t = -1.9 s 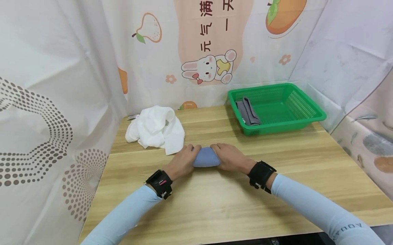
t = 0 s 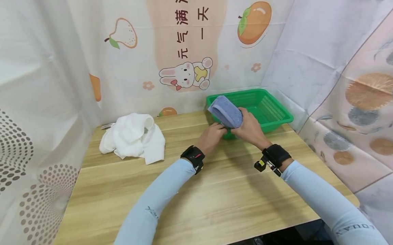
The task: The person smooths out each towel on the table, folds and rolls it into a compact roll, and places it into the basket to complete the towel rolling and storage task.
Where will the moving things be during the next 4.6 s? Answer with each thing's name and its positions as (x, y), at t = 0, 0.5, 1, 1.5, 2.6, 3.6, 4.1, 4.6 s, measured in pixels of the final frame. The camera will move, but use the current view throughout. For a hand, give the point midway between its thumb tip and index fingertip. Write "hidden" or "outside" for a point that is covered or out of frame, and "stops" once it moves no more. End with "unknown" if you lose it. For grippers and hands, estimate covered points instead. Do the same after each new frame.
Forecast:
blue towel: (226, 112) (227, 110) (229, 106) (235, 102) (239, 101) (240, 105) (238, 106) (238, 108)
right hand: (239, 118) (240, 115) (242, 112) (246, 108) (250, 105) (252, 110) (251, 111) (250, 114)

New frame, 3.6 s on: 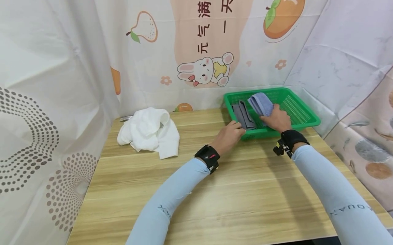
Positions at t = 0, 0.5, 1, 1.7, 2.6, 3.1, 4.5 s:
blue towel: (262, 105) (259, 106) (258, 108) (256, 111) (256, 111) (254, 110) (258, 112)
white towel: (149, 131) (149, 131) (149, 131) (149, 131) (149, 131) hidden (190, 142)
right hand: (273, 110) (272, 112) (271, 115) (267, 115) (265, 117) (252, 111) (216, 128)

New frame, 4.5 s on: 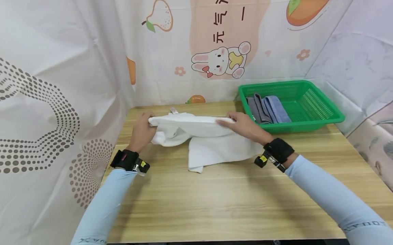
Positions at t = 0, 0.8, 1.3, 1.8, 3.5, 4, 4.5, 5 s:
white towel: (203, 136) (207, 138) (215, 136) (217, 151) (222, 175) (224, 174) (229, 168) (231, 167)
left hand: (156, 121) (125, 126) (99, 114) (77, 103) (124, 150) (133, 148) unknown
right hand: (230, 123) (270, 133) (308, 144) (321, 123) (316, 168) (308, 161) (323, 150) (326, 145)

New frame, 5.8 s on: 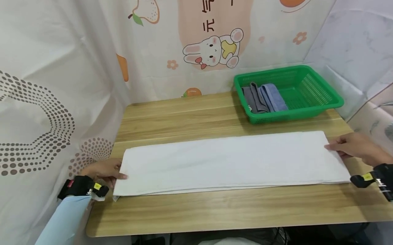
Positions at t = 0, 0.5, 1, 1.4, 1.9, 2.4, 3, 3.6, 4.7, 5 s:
white towel: (228, 163) (223, 164) (226, 168) (242, 157) (244, 153) (226, 166) (228, 164) (222, 164) (216, 165) (212, 163)
left hand: (130, 175) (135, 155) (164, 141) (192, 137) (189, 144) (183, 158) (183, 164) (176, 167) (171, 159) (171, 156)

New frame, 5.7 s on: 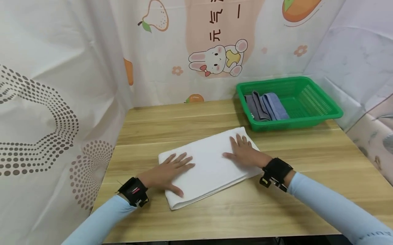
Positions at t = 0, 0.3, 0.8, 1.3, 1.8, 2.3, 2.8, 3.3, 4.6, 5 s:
white towel: (209, 167) (206, 161) (209, 154) (213, 152) (214, 152) (215, 152) (211, 150) (211, 147) (212, 143) (211, 139)
left hand: (191, 180) (200, 178) (228, 178) (241, 175) (201, 193) (199, 194) (204, 187) (198, 179) (200, 174) (200, 164)
right hand: (232, 145) (216, 129) (199, 124) (196, 127) (224, 163) (240, 190) (246, 178) (244, 170) (242, 170) (238, 160)

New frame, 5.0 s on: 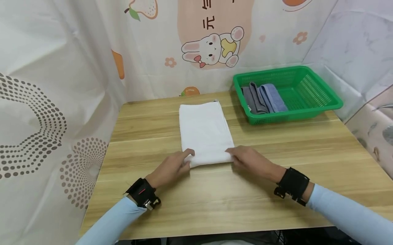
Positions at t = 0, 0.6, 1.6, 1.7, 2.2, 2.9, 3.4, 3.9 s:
white towel: (206, 135) (205, 134) (206, 137) (205, 138) (205, 136) (205, 136) (206, 141) (205, 143)
left hand: (195, 161) (191, 154) (192, 153) (192, 151) (191, 149) (191, 153) (193, 154) (191, 148)
right hand: (235, 155) (232, 149) (232, 148) (232, 146) (232, 147) (234, 151) (233, 145) (233, 142)

